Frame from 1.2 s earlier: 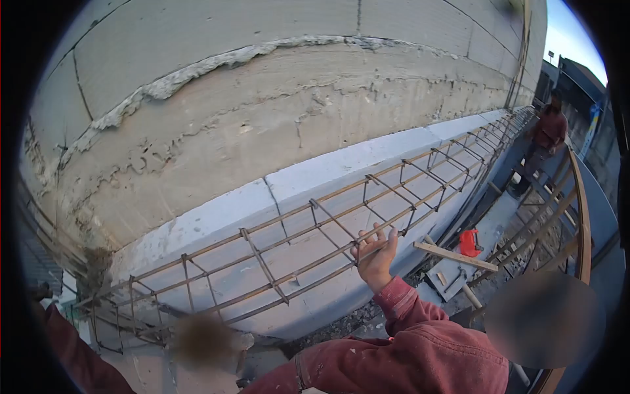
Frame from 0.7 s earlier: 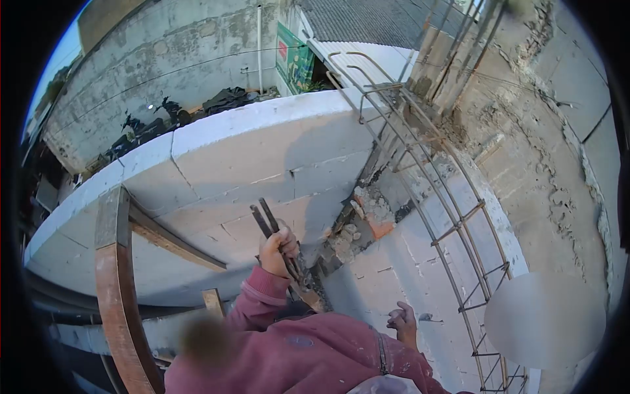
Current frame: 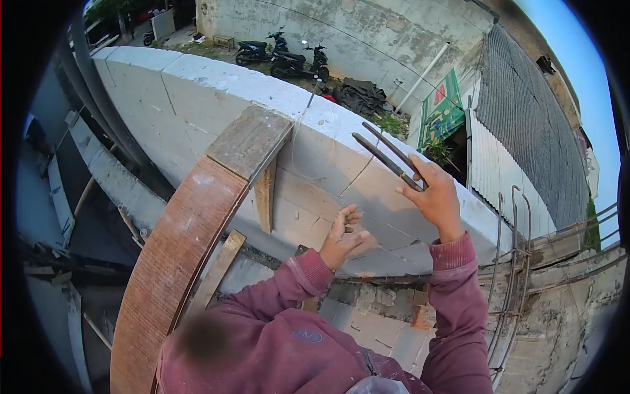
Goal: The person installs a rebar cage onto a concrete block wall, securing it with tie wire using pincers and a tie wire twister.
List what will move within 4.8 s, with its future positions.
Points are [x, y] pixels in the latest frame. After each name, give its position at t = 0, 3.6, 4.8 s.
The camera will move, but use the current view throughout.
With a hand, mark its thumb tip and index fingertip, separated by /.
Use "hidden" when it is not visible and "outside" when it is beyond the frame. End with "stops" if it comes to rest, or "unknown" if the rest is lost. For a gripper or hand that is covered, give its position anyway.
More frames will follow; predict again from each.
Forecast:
long-handled steel pincers: [396, 161] hidden [362, 132]

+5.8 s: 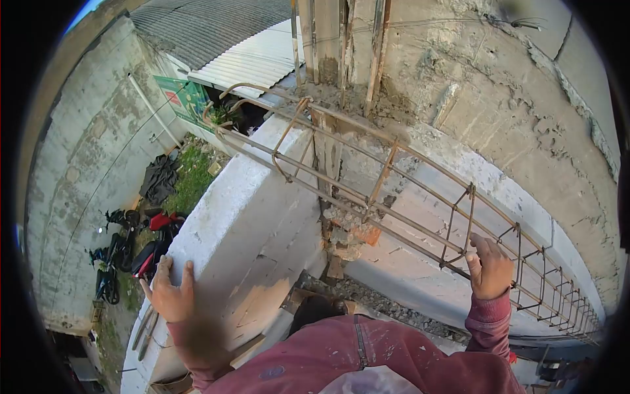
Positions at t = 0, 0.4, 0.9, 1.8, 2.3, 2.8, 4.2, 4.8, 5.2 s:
long rebar cage: [458, 229] [460, 222] [452, 204] [542, 286] [561, 287] [589, 285] [554, 86] [585, 284] [588, 300]
left hand: [188, 268]/[168, 260] [230, 200]/[217, 136] [278, 170]/[293, 123] [300, 177]/[299, 121] unknown
right hand: [467, 252]/[476, 235] [467, 253]/[480, 236] [444, 263]/[486, 246] [484, 275]/[498, 256] unknown

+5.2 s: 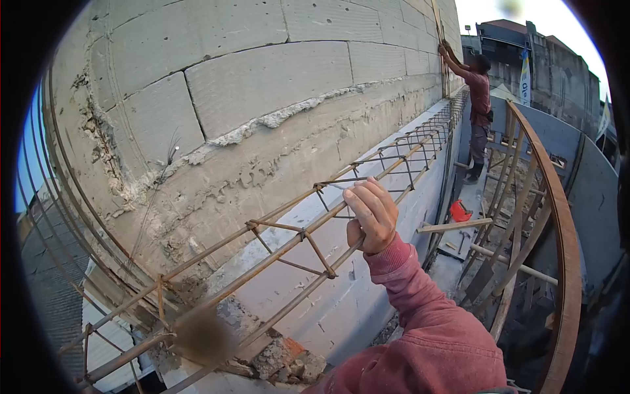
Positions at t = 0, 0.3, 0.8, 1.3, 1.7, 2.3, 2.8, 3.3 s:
long rebar cage: [349, 202] [339, 208] [276, 267] [292, 263] [286, 268] [283, 272] [283, 271] [294, 259]
right hand: [361, 212]/[351, 191] [350, 221]/[335, 203] [327, 253]/[311, 240] [331, 258]/[317, 248] [328, 256]/[316, 248] [318, 256]/[316, 247] [329, 260]/[322, 247] [335, 262]/[321, 250]

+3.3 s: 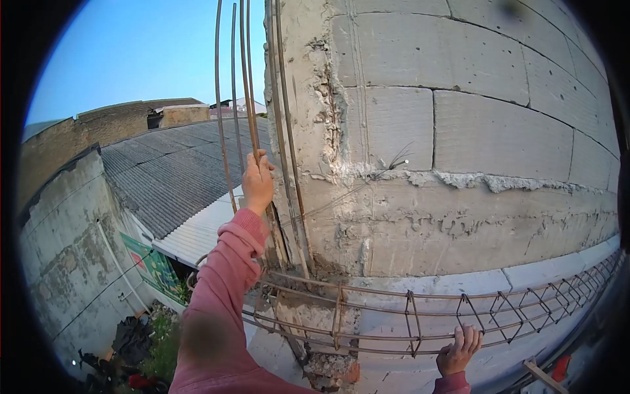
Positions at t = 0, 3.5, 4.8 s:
long rebar cage: [433, 320] [477, 316] [366, 321]
left hand: [264, 160]/[264, 154] [175, 278]/[168, 270] [116, 275]/[136, 259]
right hand: [457, 346]/[459, 329] [500, 351]/[495, 317] [536, 356]/[559, 316]

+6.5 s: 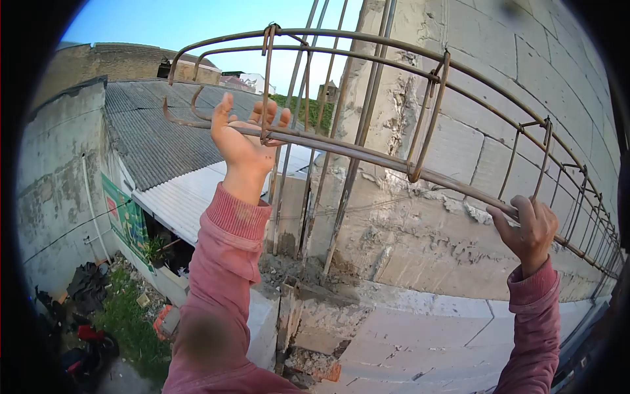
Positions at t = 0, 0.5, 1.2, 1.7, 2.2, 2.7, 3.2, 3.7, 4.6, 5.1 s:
long rebar cage: [487, 138] [478, 58] [516, 46] [519, 26] [517, 13] outside outside [514, 19] [531, 29] [516, 22]
left hand: [220, 101]/[247, 107] [299, 136]/[283, 136] [292, 141]/[283, 137] [290, 143]/[282, 137] [290, 146]/[283, 138] [292, 147]/[283, 138] [294, 146]/[284, 139] [298, 146]/[286, 137] [423, 152]/[407, 111] [424, 155]/[405, 120]
right hand: [500, 207]/[518, 204] [508, 111]/[522, 114] [521, 68]/[532, 64] [526, 44]/[535, 45] [534, 30]/[537, 31] [529, 21]/[534, 21] [520, 21]/[527, 22] [521, 45]/[527, 19] [533, 50]/[526, 21] [527, 48]/[517, 17]

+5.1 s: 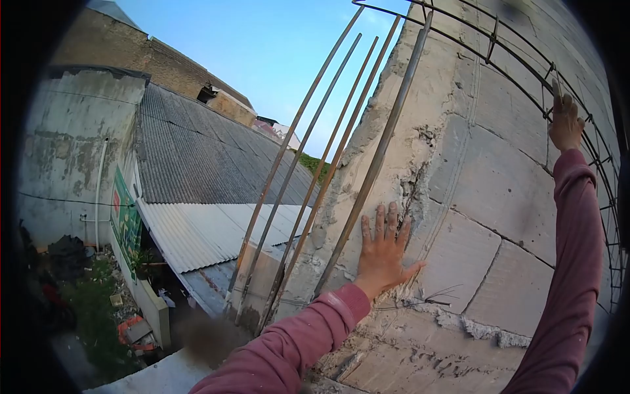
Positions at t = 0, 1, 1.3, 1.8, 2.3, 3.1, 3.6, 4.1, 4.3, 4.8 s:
long rebar cage: [551, 91] [552, 92] [549, 89] [547, 94] [550, 103] [544, 120] [541, 119] [552, 91] [559, 94] [559, 108]
right hand: [562, 123]/[554, 83] [564, 123]/[555, 85] [565, 128]/[557, 87] [560, 133]/[554, 93] [552, 141]/[549, 103] [545, 160]/[545, 121] [549, 155]/[545, 113] [562, 125]/[555, 84] [569, 129]/[562, 88] [565, 142]/[559, 103]

